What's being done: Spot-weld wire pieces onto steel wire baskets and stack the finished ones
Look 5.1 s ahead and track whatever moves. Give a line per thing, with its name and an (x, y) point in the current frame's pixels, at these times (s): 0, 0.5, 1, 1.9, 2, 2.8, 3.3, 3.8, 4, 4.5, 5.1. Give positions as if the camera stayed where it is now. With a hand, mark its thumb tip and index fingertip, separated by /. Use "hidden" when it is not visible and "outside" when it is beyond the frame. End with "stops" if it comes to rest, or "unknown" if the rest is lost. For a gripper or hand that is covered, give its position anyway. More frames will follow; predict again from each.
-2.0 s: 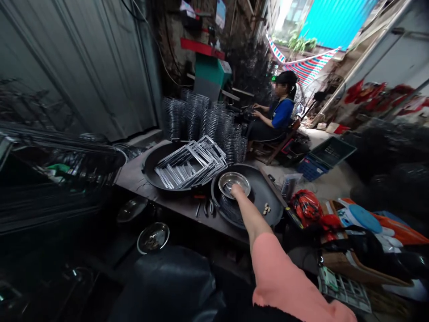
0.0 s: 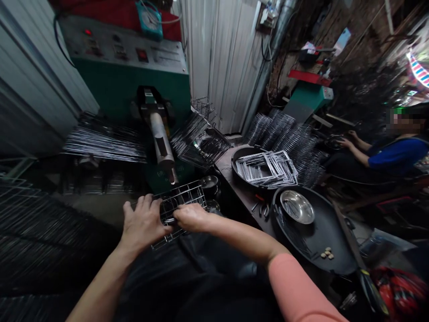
steel wire basket: (176, 213) (179, 213) (180, 212) (175, 211) (175, 211) (178, 213) (181, 213) (177, 214) (174, 210) (176, 203) (174, 198)
short metal wire pieces: (172, 219) (175, 219) (176, 220) (212, 217) (229, 224) (226, 225) (178, 213) (180, 215) (176, 213) (175, 206) (174, 194)
left hand: (169, 222)/(162, 202) (170, 221)/(166, 202) (169, 221)/(166, 202) (169, 219)/(159, 199) (167, 220)/(158, 200) (170, 222)/(161, 200) (175, 224)/(168, 202) (170, 220)/(163, 199) (167, 217)/(161, 197) (166, 208)/(160, 189) (168, 196)/(160, 183)
right hand: (176, 221)/(177, 222) (186, 223)/(174, 219) (183, 223)/(179, 224) (210, 221)/(205, 221) (225, 230)/(220, 229) (229, 233)/(223, 227) (186, 218)/(180, 215) (187, 220)/(182, 220) (184, 215)/(179, 215) (182, 207)/(176, 207) (180, 196)/(176, 197)

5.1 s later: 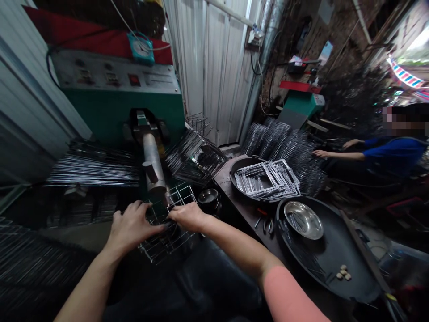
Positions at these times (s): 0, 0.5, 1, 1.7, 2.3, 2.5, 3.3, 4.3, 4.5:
steel wire basket: (169, 224) (166, 219) (163, 217) (160, 216) (157, 236) (161, 246) (131, 272) (135, 258) (136, 253)
short metal wire pieces: (168, 219) (178, 210) (173, 203) (217, 228) (233, 231) (231, 233) (178, 237) (175, 241) (173, 238)
left hand: (161, 223)/(153, 207) (162, 219)/(152, 204) (158, 210)/(149, 201) (143, 228)/(124, 217) (138, 248)/(111, 229) (139, 258)/(114, 235) (158, 253)/(158, 227) (157, 248)/(160, 222) (157, 243)/(159, 217)
right hand: (175, 221)/(171, 222) (181, 211)/(177, 211) (173, 204)/(172, 204) (217, 225)/(217, 223) (230, 226)/(231, 225) (228, 232)/(228, 230) (172, 243)/(171, 243) (174, 249)/(166, 246) (173, 243)/(165, 242)

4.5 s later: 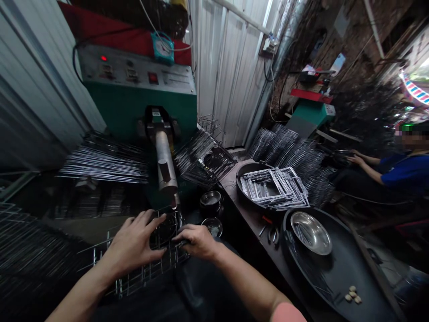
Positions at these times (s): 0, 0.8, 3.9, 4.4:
short metal wire pieces: hidden hidden (306, 268) (300, 260)
right hand: (177, 246)/(169, 243) (179, 239)/(171, 236) (311, 284)/(306, 276) (298, 265)/(301, 265)

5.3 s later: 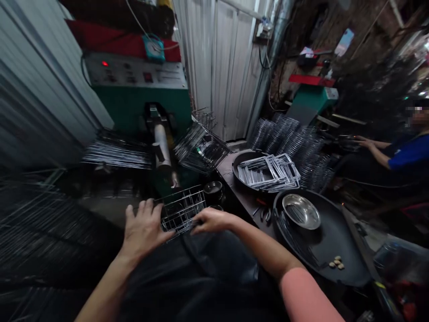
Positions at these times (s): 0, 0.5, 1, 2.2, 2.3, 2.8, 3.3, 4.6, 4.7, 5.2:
steel wire basket: (178, 215) (176, 216) (178, 209) (174, 199) (173, 197) (172, 196) (169, 196) (139, 230) (139, 228) (139, 225)
short metal wire pieces: (188, 228) (175, 220) (176, 213) (183, 188) (181, 186) (208, 190) (230, 208) (175, 216) stops
left hand: (169, 227)/(160, 205) (164, 224)/(158, 202) (166, 216)/(163, 197) (166, 195)/(161, 182) (165, 192)/(160, 181) (161, 189)/(149, 174) (156, 196)/(134, 181) (160, 220)/(159, 198) (160, 220)/(161, 198) (160, 216)/(163, 196)
right hand: (191, 235)/(192, 233) (180, 225)/(180, 225) (181, 215)/(181, 217) (186, 189)/(183, 190) (185, 187)/(183, 188) (205, 192)/(203, 190) (227, 205)/(227, 207) (169, 224)/(166, 217) (170, 223)/(166, 216) (175, 218)/(168, 216)

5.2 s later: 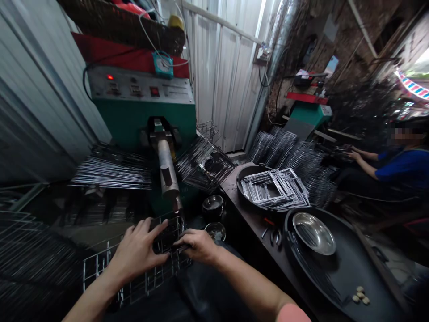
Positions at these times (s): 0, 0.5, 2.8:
short metal wire pieces: (179, 246) (179, 237) hidden
left hand: (162, 250)/(165, 222) (164, 240)/(166, 216) unknown
right hand: (179, 250)/(171, 248) (179, 241)/(172, 239) (282, 255)/(276, 252)

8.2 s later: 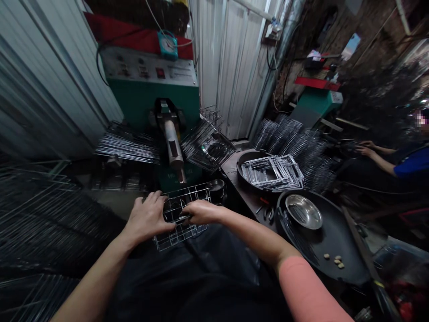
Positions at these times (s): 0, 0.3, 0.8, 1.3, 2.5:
steel wire basket: (182, 216) (181, 211) (185, 204) (183, 202) (182, 191)
short metal wire pieces: (182, 218) (181, 213) (183, 207) (183, 196) (187, 181)
left hand: (172, 220)/(167, 199) (170, 214)/(168, 196) (172, 209)/(171, 191) (173, 201)/(171, 185) (174, 185)/(169, 174)
right hand: (184, 223)/(182, 220) (184, 215)/(182, 213) (187, 209)/(186, 209) (186, 201)/(185, 201) (189, 182)/(188, 182)

